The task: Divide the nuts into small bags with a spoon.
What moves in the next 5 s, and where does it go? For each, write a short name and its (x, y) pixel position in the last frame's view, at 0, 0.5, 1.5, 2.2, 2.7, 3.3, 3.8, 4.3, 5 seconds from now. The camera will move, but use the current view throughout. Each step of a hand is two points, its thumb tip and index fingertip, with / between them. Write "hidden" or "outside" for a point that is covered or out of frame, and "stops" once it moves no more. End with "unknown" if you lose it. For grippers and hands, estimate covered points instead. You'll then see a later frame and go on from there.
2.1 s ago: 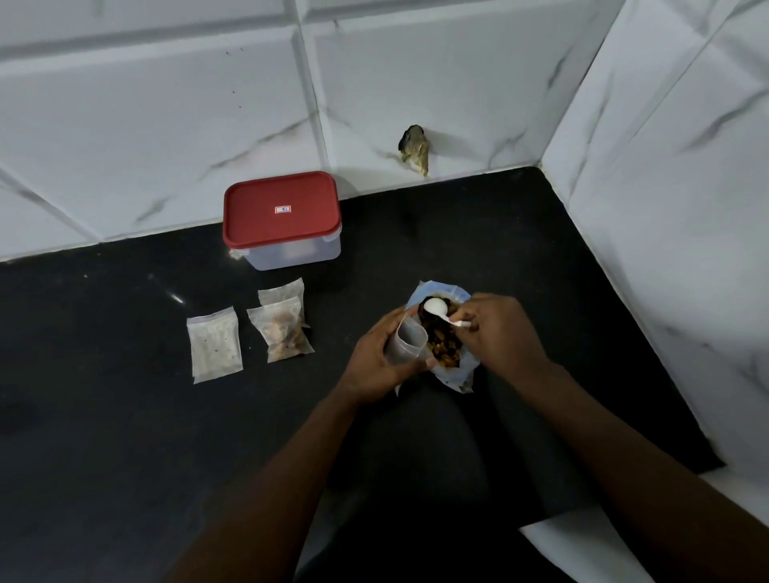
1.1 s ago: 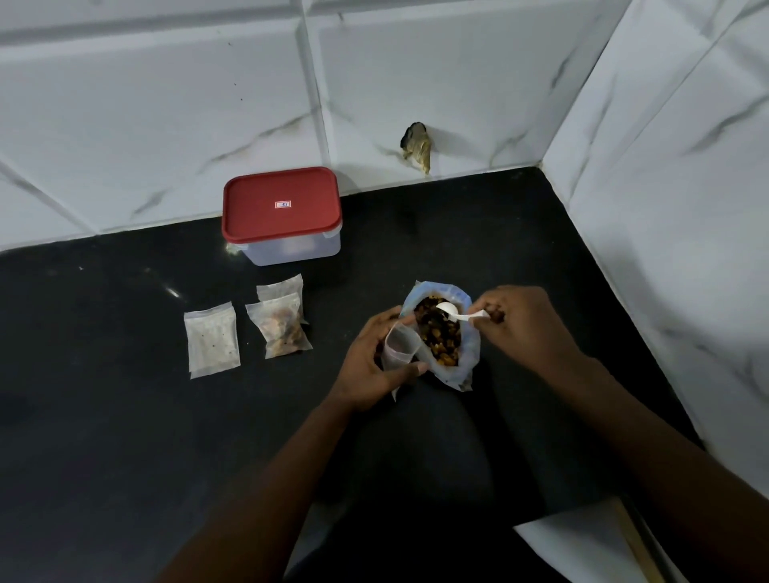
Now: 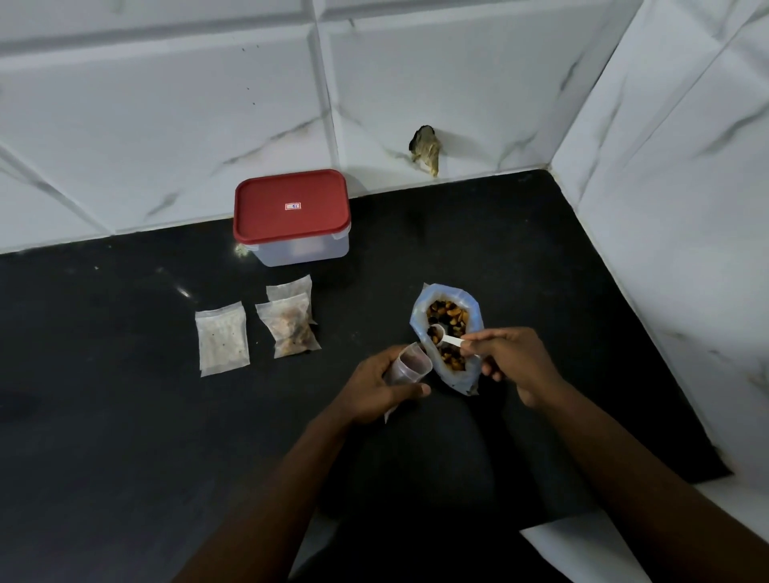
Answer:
white plastic measuring spoon: (448, 339) (460, 336) (427, 353) (453, 339) (435, 353) (443, 339) (442, 342) (454, 325) (447, 316)
small clear zip bag: (407, 369) (409, 371) (406, 351) (408, 352) (411, 350) (411, 348) (407, 347) (409, 342) (416, 337)
left hand: (423, 386)/(423, 348) (426, 391)/(423, 348) (424, 369)/(417, 340) (426, 369)/(421, 340) (428, 367)/(423, 338) (423, 366)/(422, 332) (421, 366)/(421, 338) (418, 360)/(425, 313) (423, 357)/(426, 303)
right hand: (467, 345)/(463, 341) (479, 344)/(472, 340) (451, 364)/(441, 349) (484, 354)/(472, 347) (460, 369)/(453, 352) (469, 355)/(465, 341) (466, 354)/(460, 341) (469, 341)/(464, 328) (462, 334)/(455, 323)

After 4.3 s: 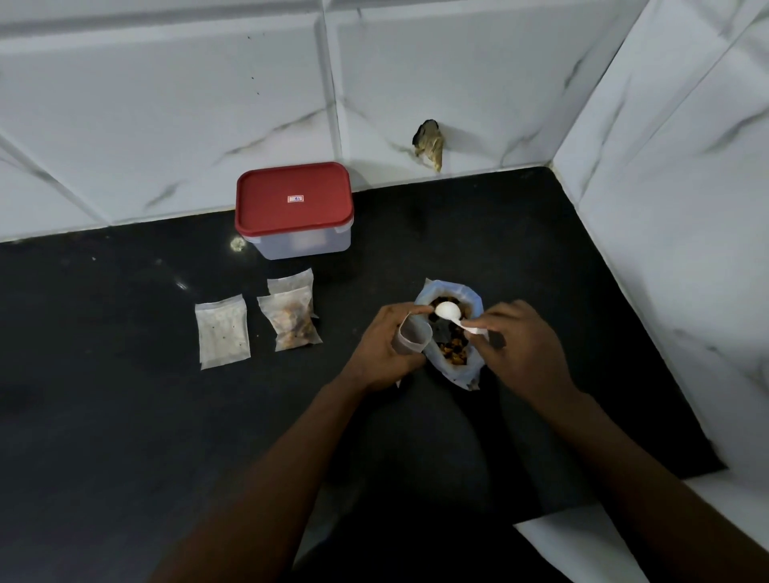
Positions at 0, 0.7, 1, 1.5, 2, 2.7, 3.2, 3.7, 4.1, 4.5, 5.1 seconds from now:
white plastic measuring spoon: (457, 320) (449, 310) (449, 308) (459, 307) (459, 320) (461, 316) (455, 331) (459, 325) (462, 320) (454, 329) (453, 341)
small clear zip bag: (411, 337) (418, 332) (418, 332) (417, 334) (416, 335) (415, 338) (414, 340) (406, 350) (406, 352) (413, 352) (417, 357)
left hand: (420, 355)/(427, 308) (425, 351)/(428, 298) (429, 351)/(428, 297) (426, 355)/(427, 301) (422, 356)/(425, 301) (421, 359)/(425, 302) (421, 361)/(422, 303) (413, 371)/(419, 319) (411, 376)/(422, 320) (416, 379)/(427, 325) (418, 381)/(422, 323)
right hand: (472, 335)/(467, 323) (465, 329)/(458, 318) (468, 330)/(460, 321) (471, 319)/(469, 309) (472, 334)/(469, 324) (470, 321)/(470, 319) (470, 342)/(462, 330) (467, 336)/(467, 329) (466, 331)/(468, 325) (461, 337)/(462, 330) (467, 338)/(460, 341)

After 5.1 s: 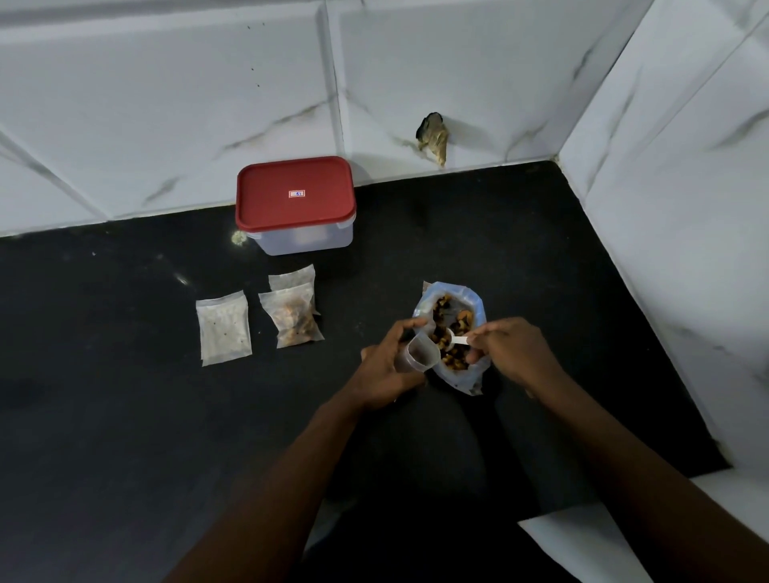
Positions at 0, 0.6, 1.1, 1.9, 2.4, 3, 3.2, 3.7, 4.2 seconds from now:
white plastic measuring spoon: (457, 339) (463, 340) (456, 341) (459, 340) (466, 327) (422, 351) (425, 353) (440, 341) (474, 322)
small clear zip bag: (419, 355) (420, 358) (420, 358) (421, 358) (404, 354) (403, 355) (404, 359) (410, 348) (400, 352)
left hand: (421, 379)/(425, 320) (425, 383)/(424, 320) (425, 384)/(424, 320) (431, 385)/(435, 311) (416, 374)/(415, 318) (418, 367)/(417, 339) (419, 368)/(421, 342) (419, 365)/(423, 338) (418, 372)/(413, 341)
right hand: (471, 336)/(463, 338) (484, 335)/(480, 348) (476, 335)/(471, 349) (483, 342)/(470, 343) (491, 333)/(475, 334) (442, 364)/(431, 349) (452, 369)/(439, 344) (466, 359)/(454, 343) (481, 327)/(477, 327)

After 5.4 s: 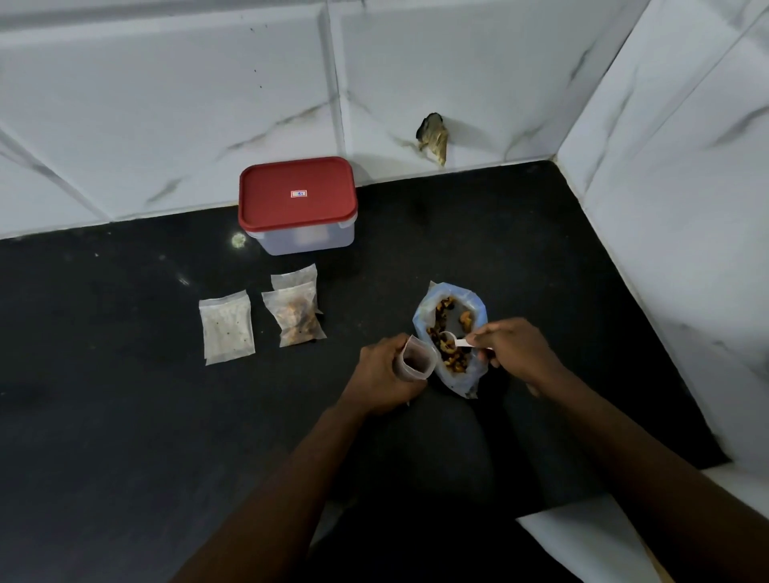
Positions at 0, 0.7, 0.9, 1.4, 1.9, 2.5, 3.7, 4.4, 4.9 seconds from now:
white plastic measuring spoon: (458, 343) (467, 338) (467, 338) (473, 321) (427, 344) (429, 348) (465, 331) (465, 335) (471, 325)
small clear zip bag: (415, 362) (415, 361) (412, 361) (407, 345) (408, 348) (407, 350) (411, 345) (411, 349) (410, 352)
left hand: (425, 382)/(423, 350) (428, 384)/(424, 349) (423, 381)/(424, 351) (424, 362)/(421, 336) (430, 358)/(425, 338) (424, 360)/(422, 337) (429, 364)/(425, 336) (427, 370)/(424, 340) (427, 371)/(425, 343)
right hand: (471, 336)/(466, 344) (482, 335)/(479, 346) (482, 338)/(479, 347) (490, 326)/(481, 332) (443, 356)/(431, 346) (448, 358)/(438, 339) (469, 336)/(464, 329) (477, 332)/(473, 343) (486, 329)/(478, 335)

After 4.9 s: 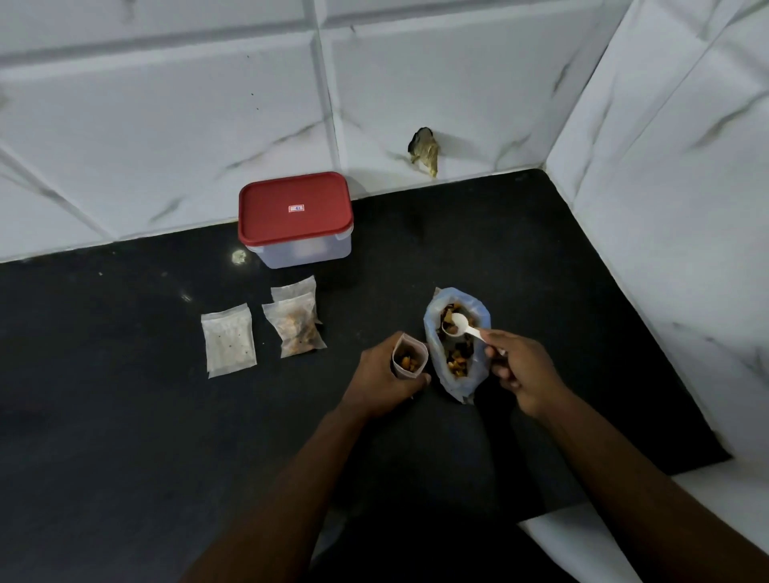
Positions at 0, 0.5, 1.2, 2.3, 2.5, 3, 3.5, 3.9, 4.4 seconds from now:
white plastic measuring spoon: (467, 329) (446, 341) (437, 350) (461, 341) stops
small clear zip bag: (408, 358) (406, 354) (411, 355) (381, 371) (362, 378) (314, 378) (302, 374) (293, 370) (288, 359)
left hand: (426, 377)/(423, 349) (429, 369)/(422, 345) (430, 370)/(423, 345) (395, 370)/(391, 350) (362, 358)/(368, 357) (305, 359)/(317, 357) (284, 359)/(301, 366) (280, 351)/(296, 354) (270, 345)/(285, 346)
right hand: (482, 333)/(475, 340) (468, 345)/(455, 345) (456, 362)/(448, 351) (400, 355)/(398, 338) (386, 356)/(379, 347) (332, 355)/(329, 330) (317, 348)/(331, 336) (296, 351)/(304, 327) (295, 342)/(305, 322)

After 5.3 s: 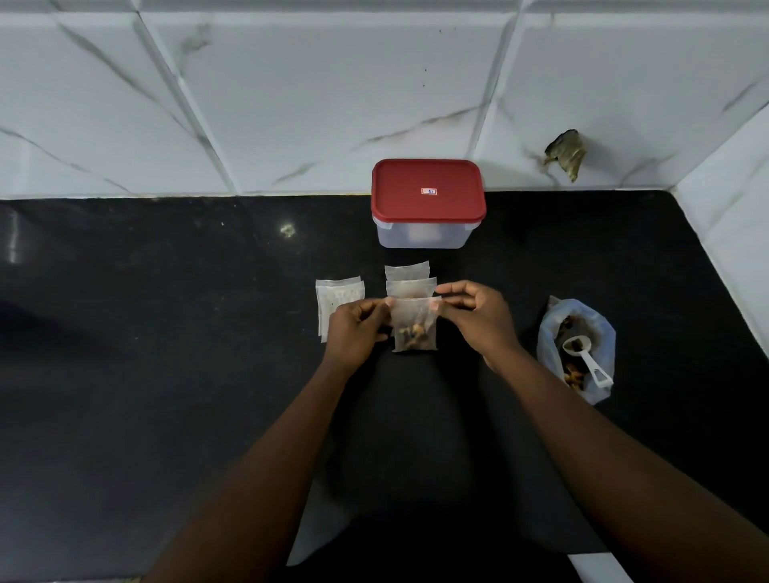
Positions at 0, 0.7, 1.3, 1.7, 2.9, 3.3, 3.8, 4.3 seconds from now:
small clear zip bag: (338, 303) (338, 303) (339, 310) (342, 296) (534, 331) (550, 337) (550, 335) (557, 341)
left hand: (388, 302)/(395, 306) (333, 304)/(322, 291) (339, 311)/(318, 293) (374, 304)/(332, 279) (563, 366)/(529, 300) (571, 366)/(544, 306) (575, 361)/(553, 308) (577, 366)/(557, 316)
right hand: (432, 306)/(436, 293) (362, 293)/(356, 280) (346, 291)/(345, 283) (342, 281)/(340, 286) (549, 326)/(543, 324) (565, 331)/(559, 331) (572, 326)/(576, 342) (578, 337)/(562, 343)

